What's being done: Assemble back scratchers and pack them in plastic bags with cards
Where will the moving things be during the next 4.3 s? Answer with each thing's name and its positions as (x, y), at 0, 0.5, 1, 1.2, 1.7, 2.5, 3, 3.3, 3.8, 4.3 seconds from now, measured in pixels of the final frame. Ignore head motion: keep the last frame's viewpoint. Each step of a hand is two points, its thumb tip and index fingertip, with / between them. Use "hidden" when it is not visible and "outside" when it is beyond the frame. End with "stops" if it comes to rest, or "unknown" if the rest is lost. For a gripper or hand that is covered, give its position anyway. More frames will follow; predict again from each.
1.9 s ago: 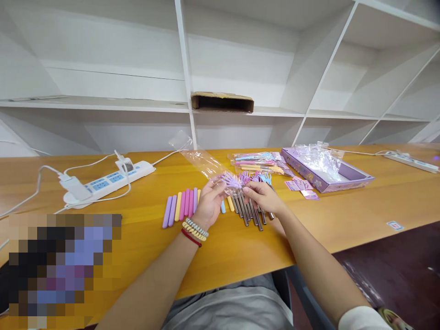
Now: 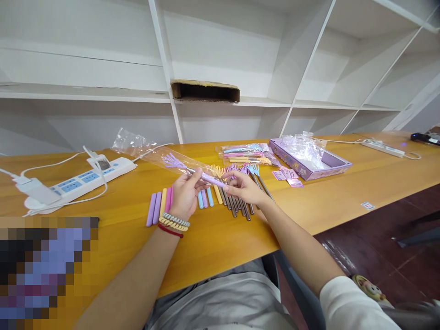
purple back scratcher: (197, 173) (200, 174) (199, 169) (214, 171) (217, 167) (212, 175) (208, 173) (221, 175) (226, 174) (226, 175)
clear plastic bag: (162, 157) (176, 164) (189, 162) (210, 160) (215, 159) (211, 172) (206, 170) (219, 170) (224, 169) (224, 171)
left hand: (202, 170)/(200, 173) (206, 173)/(205, 176) (221, 182)/(220, 183) (228, 187)/(226, 187) (228, 186)/(218, 185) (216, 178)/(216, 185) (217, 180)/(216, 184) (208, 184)/(203, 181) (66, 234)/(19, 252) (210, 182)/(199, 183)
right hand: (225, 190)/(223, 180) (228, 191)/(226, 175) (224, 201)/(222, 190) (223, 210)/(217, 190) (222, 203)/(218, 183) (224, 210)/(216, 191) (223, 201)/(216, 189) (223, 192)/(222, 187) (226, 189)/(227, 184) (226, 189)/(227, 185)

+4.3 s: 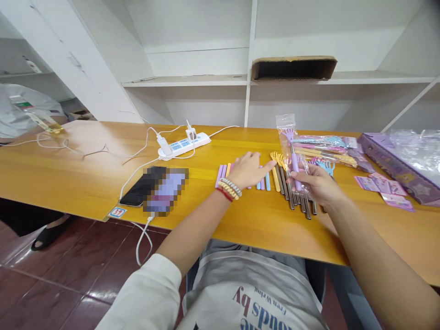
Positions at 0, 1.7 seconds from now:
purple back scratcher: (294, 159) (275, 167)
clear plastic bag: (292, 155) (274, 166)
left hand: (275, 163)/(262, 162) (280, 160)/(277, 172)
right hand: (291, 174)/(291, 171) (291, 208)/(275, 175)

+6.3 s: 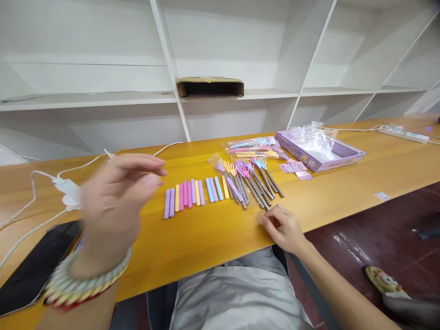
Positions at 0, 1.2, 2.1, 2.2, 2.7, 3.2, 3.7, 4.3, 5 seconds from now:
purple back scratcher: (230, 182) (230, 182) (230, 182) (230, 182) (230, 182) (230, 182) (233, 184) (222, 172) (195, 166)
clear plastic bag: (229, 180) (229, 180) (229, 180) (229, 180) (229, 180) (229, 180) (231, 182) (221, 166) (192, 160)
left hand: (159, 175)/(161, 164) (209, 192)/(207, 183) (202, 191)/(195, 181) (202, 191)/(195, 182) (203, 190)/(197, 183) (203, 190)/(198, 183) (206, 191)/(201, 184) (227, 180)/(225, 182) (204, 170)/(202, 169)
right hand: (265, 219)/(266, 223) (264, 221)/(265, 224) (263, 222)/(263, 224) (263, 222)/(263, 224) (263, 222)/(264, 223) (236, 185)/(244, 177) (230, 185)/(237, 184) (224, 170)/(228, 175) (223, 195)/(219, 189)

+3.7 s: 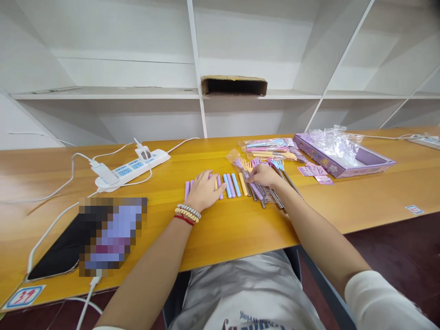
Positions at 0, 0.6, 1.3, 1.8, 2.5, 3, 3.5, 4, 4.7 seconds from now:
purple back scratcher: (250, 181) (243, 166) (217, 158) (217, 156) (235, 156) (235, 154) (240, 153) (240, 154) (241, 157)
clear plastic bag: (248, 178) (242, 161) (214, 152) (214, 151) (234, 145) (233, 145) (238, 144) stops
left hand: (224, 184)/(219, 178) (248, 174)/(245, 177) (224, 163)/(223, 163) (227, 162)/(225, 163) (243, 174)/(239, 167) (241, 177)/(240, 164) (245, 180)/(243, 168) (242, 182)/(242, 173) (245, 184)/(242, 174)
right hand: (248, 181)/(255, 181) (247, 164)/(249, 170) (242, 190)/(238, 183) (241, 182)/(240, 182) (240, 184)/(239, 185) (241, 179)/(249, 169) (242, 179)/(244, 180) (246, 183)/(245, 181) (248, 183)/(245, 184)

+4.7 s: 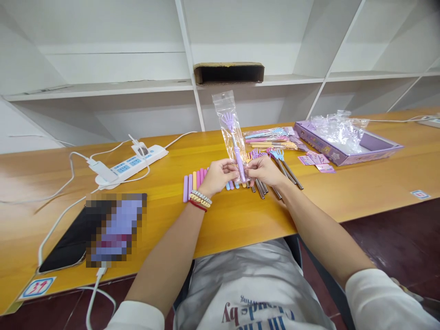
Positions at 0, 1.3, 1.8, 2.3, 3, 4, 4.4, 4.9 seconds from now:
purple back scratcher: (236, 148) (234, 146) (241, 147) (242, 148) (246, 151) (254, 166) stops
clear plastic bag: (233, 138) (234, 139) (242, 140) (244, 141) (247, 145) (258, 163) stops
small purple card: (325, 168) (325, 168) (325, 168) (319, 157) (311, 142) (298, 127) (303, 126) (306, 125)
left hand: (242, 176)/(239, 166) (245, 177)/(238, 168) (247, 178)/(240, 169) (248, 180)/(241, 169) (247, 182)/(242, 172) (238, 191)/(243, 181) (238, 189)/(243, 177) (235, 189)/(240, 177)
right hand: (245, 175)/(242, 176) (244, 178)/(239, 179) (313, 156)/(316, 157) (308, 158)/(315, 160) (303, 145)/(308, 143) (291, 132)/(297, 133) (296, 131)/(302, 133) (299, 130)/(307, 131)

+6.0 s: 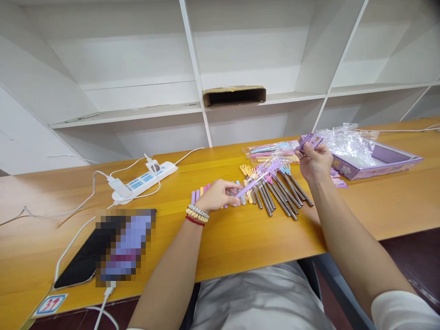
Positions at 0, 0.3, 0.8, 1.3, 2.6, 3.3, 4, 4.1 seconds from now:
small purple card: (310, 142) (307, 144) (301, 147) (304, 146) (301, 154) (297, 153) (303, 147) (303, 147)
right hand: (305, 145)/(315, 149) (300, 149)/(315, 150) (301, 147)/(306, 144) (305, 143)/(307, 141) (300, 152)/(304, 155) (297, 151)/(301, 154) (304, 142)/(304, 145) (303, 143)/(304, 144)

